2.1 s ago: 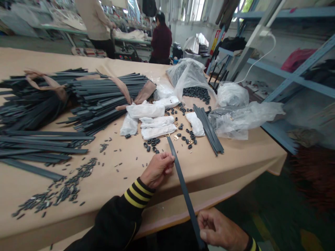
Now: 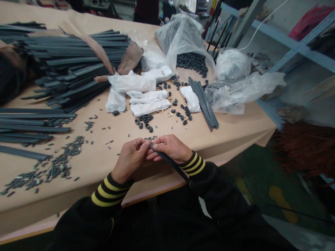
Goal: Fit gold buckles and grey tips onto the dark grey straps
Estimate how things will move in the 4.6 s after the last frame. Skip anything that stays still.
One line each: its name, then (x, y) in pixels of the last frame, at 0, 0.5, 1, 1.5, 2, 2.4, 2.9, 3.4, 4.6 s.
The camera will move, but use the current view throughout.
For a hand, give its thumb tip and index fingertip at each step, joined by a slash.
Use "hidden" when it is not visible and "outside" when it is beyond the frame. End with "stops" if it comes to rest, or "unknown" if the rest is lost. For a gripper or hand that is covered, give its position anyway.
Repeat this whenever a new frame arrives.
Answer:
dark grey strap: (175, 166) (178, 167) (173, 166) (172, 167) (174, 166) (174, 165) (175, 165) (170, 167) (168, 169)
left hand: (154, 143)/(153, 148) (175, 158)/(176, 162) (172, 156)/(174, 161) (175, 161)/(178, 161) (174, 159)/(177, 163) (171, 158)/(178, 162) (174, 160)/(180, 163) (169, 157)/(180, 160) (172, 161)/(172, 164)
right hand: (149, 147)/(149, 150) (167, 126)/(166, 125) (166, 126)/(168, 124) (174, 124)/(173, 122) (176, 123)/(172, 121) (176, 123)/(172, 121) (176, 123)/(171, 120) (170, 124)/(168, 124) (166, 127)/(164, 126)

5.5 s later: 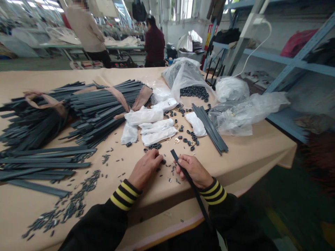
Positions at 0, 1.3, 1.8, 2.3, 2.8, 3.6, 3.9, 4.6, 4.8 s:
dark grey strap: (193, 187) (183, 175) (187, 208) (193, 211) (176, 171) (175, 182) (172, 181) (202, 188) (201, 189)
small grey loop tip: (163, 162) (165, 172) (169, 178) (167, 180) (163, 179) (171, 181) (168, 180) hidden hidden
left hand: (158, 160)/(162, 162) (168, 173)/(168, 170) (172, 179)/(171, 177) (168, 178)/(170, 178) (165, 179)/(163, 177) (171, 178)/(170, 179) (174, 180)/(173, 186) (178, 141)/(179, 141) (180, 140)/(181, 142)
right hand: (177, 159)/(175, 163) (172, 175)/(171, 176) (171, 177)/(175, 180) (168, 180)/(171, 185) (175, 172)/(175, 181) (174, 177)/(175, 186) (169, 178)/(169, 178) (189, 160)/(188, 160) (190, 156)/(189, 157)

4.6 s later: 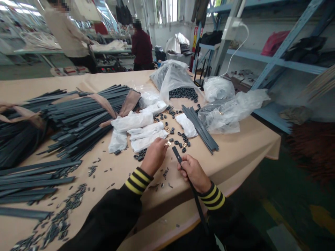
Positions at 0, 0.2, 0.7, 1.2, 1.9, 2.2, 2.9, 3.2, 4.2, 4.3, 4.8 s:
dark grey strap: (194, 191) (193, 192) (195, 195) (175, 173) (172, 177) (165, 184) (167, 191) (171, 184) (180, 192) (179, 191) (168, 200)
gold buckle: hidden hidden (167, 149) (165, 160) (161, 181) (158, 185) (156, 185) (155, 183) (168, 191) (169, 188) (167, 191)
left hand: (168, 146)/(169, 145) (171, 143)/(172, 145) (167, 150)/(169, 150) (164, 179)/(169, 178) (160, 181)/(162, 183) (159, 183)/(161, 181) (157, 184)/(158, 185) (157, 184)/(156, 182) (168, 190)/(167, 191) (166, 190)/(167, 188) (167, 194)/(165, 196)
right hand: (180, 163)/(179, 163) (180, 160)/(180, 161) (178, 161)/(179, 164) (167, 176)/(168, 178) (167, 178)/(166, 177) (167, 184)/(165, 185) (172, 191)/(169, 191) (175, 186)/(173, 185) (170, 191)/(166, 187) (170, 191)/(168, 185) (168, 200)/(164, 198)

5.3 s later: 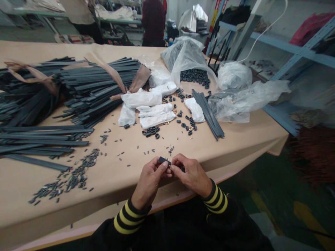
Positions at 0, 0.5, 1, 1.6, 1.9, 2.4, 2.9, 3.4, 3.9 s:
dark grey strap: (166, 162) (165, 164) (165, 164) (176, 175) (169, 173) (161, 161) (160, 150) (166, 143) (171, 147)
small grey loop tip: hidden hidden hidden hidden hidden hidden (156, 151) (154, 150) (155, 158)
gold buckle: (170, 165) (171, 166) (172, 165) (170, 168) (162, 166) (149, 158) (134, 152) (138, 155) (142, 161)
left hand: (169, 163)/(169, 166) (172, 165)/(169, 165) (171, 166)/(170, 164) (171, 174)/(170, 166) (165, 169)/(161, 171) (156, 159)/(156, 163) (141, 151)/(143, 161) (145, 154)/(147, 160) (150, 161)/(152, 166)
right hand: (173, 167)/(172, 168) (173, 168)/(173, 170) (171, 167)/(174, 170) (172, 172)/(173, 174) (169, 171)/(170, 176) (159, 165)/(162, 170) (158, 137)/(156, 136) (155, 152)/(156, 154) (155, 160)/(157, 156)

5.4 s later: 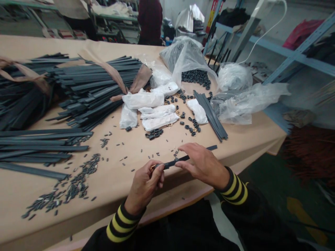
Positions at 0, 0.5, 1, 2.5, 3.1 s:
dark grey strap: (185, 158) (183, 170) (181, 171) (185, 169) (188, 164)
small grey loop tip: (176, 161) (176, 170) (176, 172) (173, 171) (173, 167)
gold buckle: (153, 167) (162, 171) hidden hidden hidden
left hand: (165, 166)/(165, 171) (173, 169)/(171, 175) (173, 170)/(171, 174) (171, 168)/(169, 177) (169, 166)/(169, 174)
right hand: (176, 166)/(177, 156) (175, 174)/(183, 181) (179, 174)/(184, 181) (177, 173)/(179, 172) (180, 165)/(180, 164)

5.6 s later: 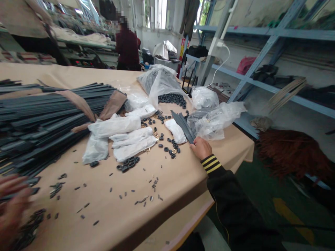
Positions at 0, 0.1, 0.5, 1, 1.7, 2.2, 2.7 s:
dark grey strap: (184, 130) (184, 130) (163, 204) (169, 242) (168, 237) (167, 231) (165, 229)
right hand: (193, 145)/(194, 144) (192, 146)/(193, 148) (173, 230)/(179, 225) (164, 245)/(165, 242) (152, 224)/(146, 232) (151, 225)/(152, 224) (151, 212)/(154, 206)

